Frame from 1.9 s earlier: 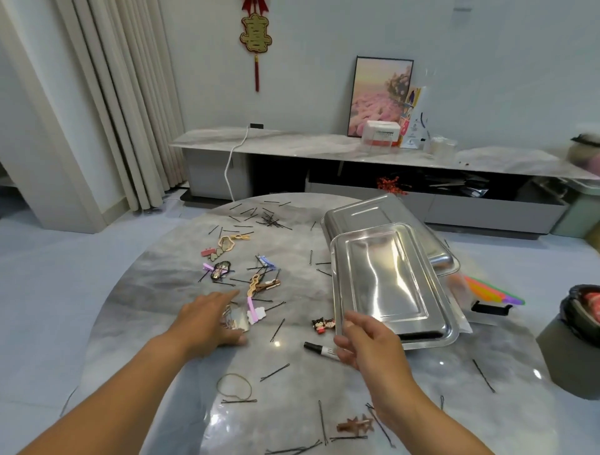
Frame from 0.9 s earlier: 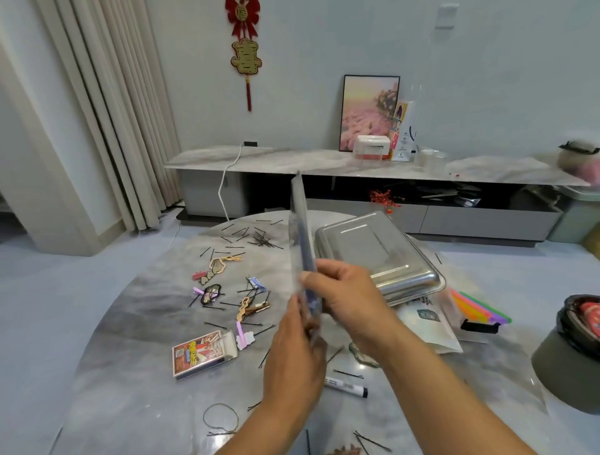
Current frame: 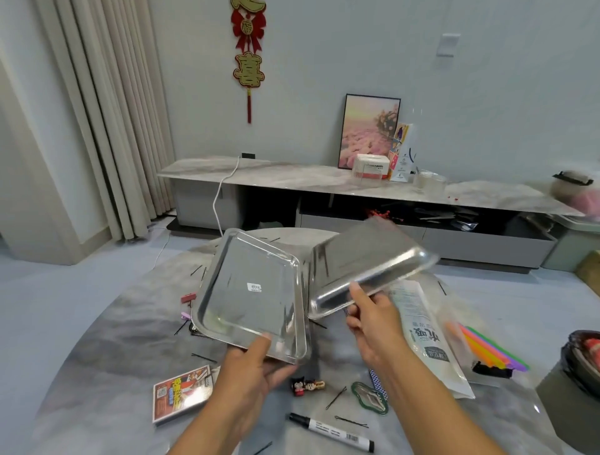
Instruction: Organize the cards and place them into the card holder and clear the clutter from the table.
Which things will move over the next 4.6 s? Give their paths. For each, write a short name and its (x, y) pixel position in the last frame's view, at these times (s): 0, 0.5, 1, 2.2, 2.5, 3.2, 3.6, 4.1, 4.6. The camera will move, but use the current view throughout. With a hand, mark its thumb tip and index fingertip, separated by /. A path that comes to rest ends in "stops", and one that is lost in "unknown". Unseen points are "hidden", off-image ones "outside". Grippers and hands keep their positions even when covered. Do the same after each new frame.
shallow steel tray: (253, 293) (222, 331) (181, 311) (189, 319) stops
deep steel tray: (366, 263) (251, 276) (218, 270) (238, 274) stops
white straw bag: (427, 336) (427, 336) (427, 336) (416, 321) (417, 313) (251, 281) (247, 287) (235, 287) (235, 287)
blue-backed playing cards: hidden (364, 309) (364, 309) (364, 309) (364, 309) (364, 309) (358, 307) (354, 323) (349, 315)
gold hair clip: hidden (334, 296) (334, 296) (334, 296) (334, 296) (334, 296) (334, 296) (323, 298) (303, 294)
left hand: (273, 335)/(277, 319) (275, 344)/(286, 335) (223, 294)/(226, 296) (386, 359)/(372, 345) (389, 342)/(403, 351) (249, 279)/(244, 279) (247, 267)/(239, 245) (337, 326)/(333, 306) (338, 323)/(317, 288)
right hand: (349, 285)/(349, 290) (264, 327)/(258, 314) (231, 314)/(219, 287) (393, 348)/(394, 320) (408, 332)/(408, 315) (354, 333)/(341, 319) (349, 304)/(377, 300) (338, 321)/(353, 296) (341, 320)/(355, 301)

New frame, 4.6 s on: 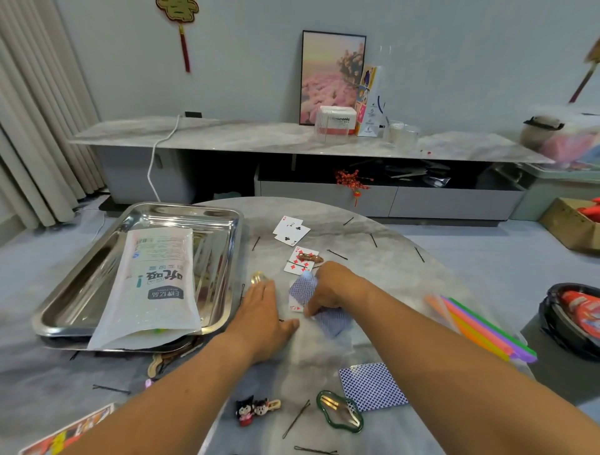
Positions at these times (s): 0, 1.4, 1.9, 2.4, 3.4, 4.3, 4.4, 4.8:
blue-backed playing cards: (314, 300) (310, 334) (309, 328) (281, 288) (269, 276) (270, 282) (269, 281) (259, 281)
face-up ace and two cards: (291, 231) (291, 231) (291, 231) (291, 231) (280, 245) (294, 265) (297, 262) (334, 250)
nine of diamonds card: (301, 261) (301, 261) (301, 261) (298, 261) (290, 293) (296, 288) (295, 288) (310, 264)
left hand: (298, 315)/(271, 272) (294, 340)/(301, 337) (312, 351)/(313, 325) (278, 292)/(282, 291) (261, 285)/(256, 272) (265, 286)/(264, 283) (265, 285)/(264, 280) (258, 288)/(258, 274)
right hand: (303, 311)/(320, 283) (378, 401)/(342, 319) (315, 340)/(303, 313) (303, 251)/(305, 239) (275, 260)/(275, 253) (288, 290)/(291, 258) (288, 290)/(294, 263) (315, 256)/(320, 255)

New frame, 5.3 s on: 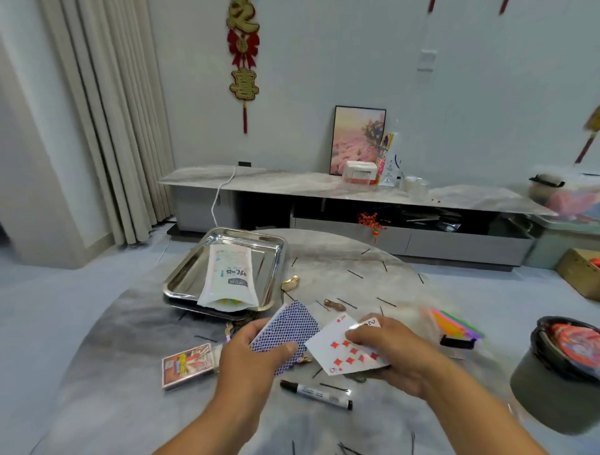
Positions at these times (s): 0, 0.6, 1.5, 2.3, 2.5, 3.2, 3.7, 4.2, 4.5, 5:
blue-backed playing cards: (286, 333) (301, 367) (283, 343) (315, 368) (305, 367) (267, 342) (284, 363) (261, 354) (291, 361) (291, 409)
face-up ace and two cards: (370, 326) (324, 335) hidden hidden hidden hidden hidden hidden hidden hidden
left hand: (296, 345)/(284, 322) (301, 382)/(305, 361) (280, 347)/(296, 343) (305, 370)/(315, 365) (291, 351)/(313, 353) (269, 348)/(270, 339) (295, 369)/(291, 367) (257, 350)/(251, 342) (265, 341)/(278, 348) (278, 416)/(282, 393)
right hand: (346, 340)/(347, 335) (323, 347)/(316, 345) (329, 334)/(326, 337) (315, 348)/(310, 360) (315, 345)/(309, 354) (317, 368)/(316, 360) (309, 360)/(303, 361) (327, 331)/(323, 331) (318, 337)/(314, 335) (302, 421)/(300, 363)

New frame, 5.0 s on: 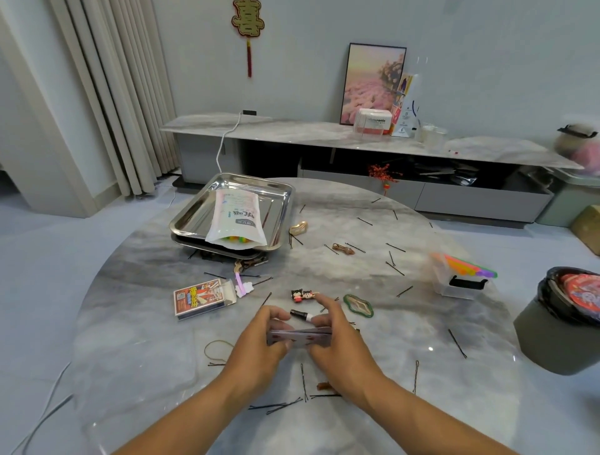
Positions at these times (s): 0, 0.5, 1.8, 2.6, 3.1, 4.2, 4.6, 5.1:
red card box: (200, 298) (200, 298) (286, 282) (285, 287) (291, 290) (292, 302) (300, 309) (299, 307)
blue-backed playing cards: (300, 335) (296, 322) (326, 274) (320, 291) (327, 295) hidden hidden hidden
left hand: (287, 340)/(291, 320) (289, 321)/(306, 286) (301, 306)/(295, 248) (300, 310)/(297, 258) (306, 315)/(305, 268) (304, 325)/(296, 283) (318, 326)/(305, 295) (319, 324)/(301, 290)
right hand: (311, 345)/(309, 294) (310, 329)/(294, 318) (337, 281)/(326, 269) (329, 288)/(311, 268) (340, 279)/(317, 272) (298, 314)/(285, 294) (306, 300)/(303, 289) (310, 292)/(304, 283)

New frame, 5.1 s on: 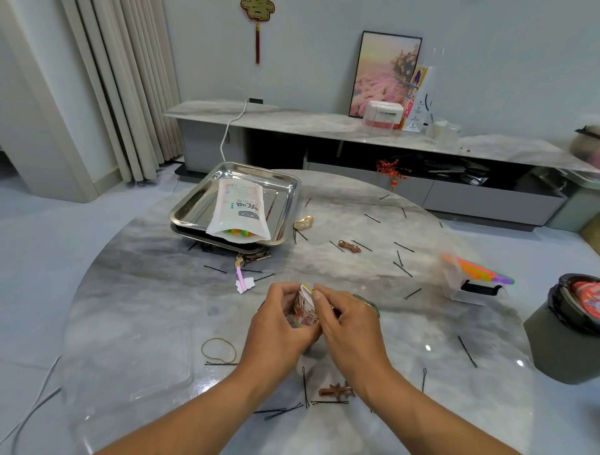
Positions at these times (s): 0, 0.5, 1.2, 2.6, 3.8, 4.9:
red card box: (304, 308) (291, 307) (341, 302) (438, 313) stops
green hair clip: (369, 310) (369, 310) (369, 310) (369, 310) (369, 310) (351, 300)
left hand: (324, 327)/(306, 290) (306, 326)/(306, 294) (331, 307)/(333, 279) (285, 351)/(272, 315) (317, 336)/(305, 297) (281, 273)/(250, 256)
right hand: (316, 292)/(310, 283) (300, 315)/(295, 292) (360, 277)/(357, 257) (318, 346)/(333, 312) (420, 344)/(451, 334) (361, 278)/(391, 276)

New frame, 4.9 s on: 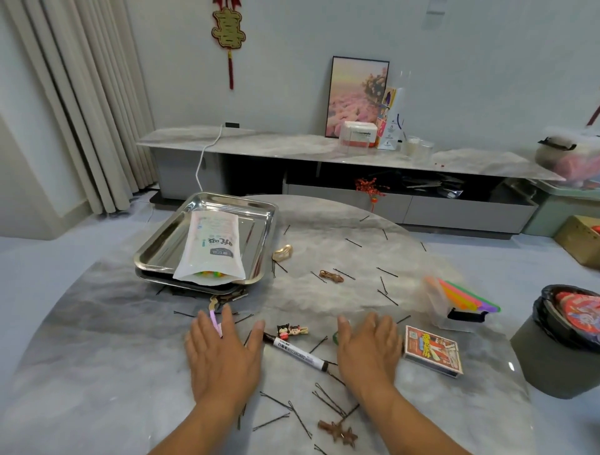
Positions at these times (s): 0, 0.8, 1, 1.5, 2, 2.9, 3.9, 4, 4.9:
black and white marker: (295, 352) (312, 370) (310, 374) (301, 352) stops
cartoon figure hair clip: (292, 331) (295, 328) (307, 322) (319, 314) stops
brown hair clip: (331, 276) (326, 277) (316, 272) stops
purple hair clip: (216, 323) hidden hidden hidden (292, 287) stops
left hand: (258, 319)/(223, 300) (305, 315)/(294, 284) (313, 307)/(305, 276) (315, 269)/(302, 246) (316, 252)/(300, 235) (318, 225)/(293, 212) (316, 245)/(318, 235) (312, 257)/(314, 243) (287, 292)/(287, 270)
right hand: (345, 316)/(376, 309) (326, 292)/(331, 289) (342, 274)/(357, 261) (324, 269)/(319, 264) (381, 236)/(410, 238) (359, 235)/(358, 248) (320, 247)/(308, 247) (316, 258)/(305, 254) (322, 257)/(332, 245)

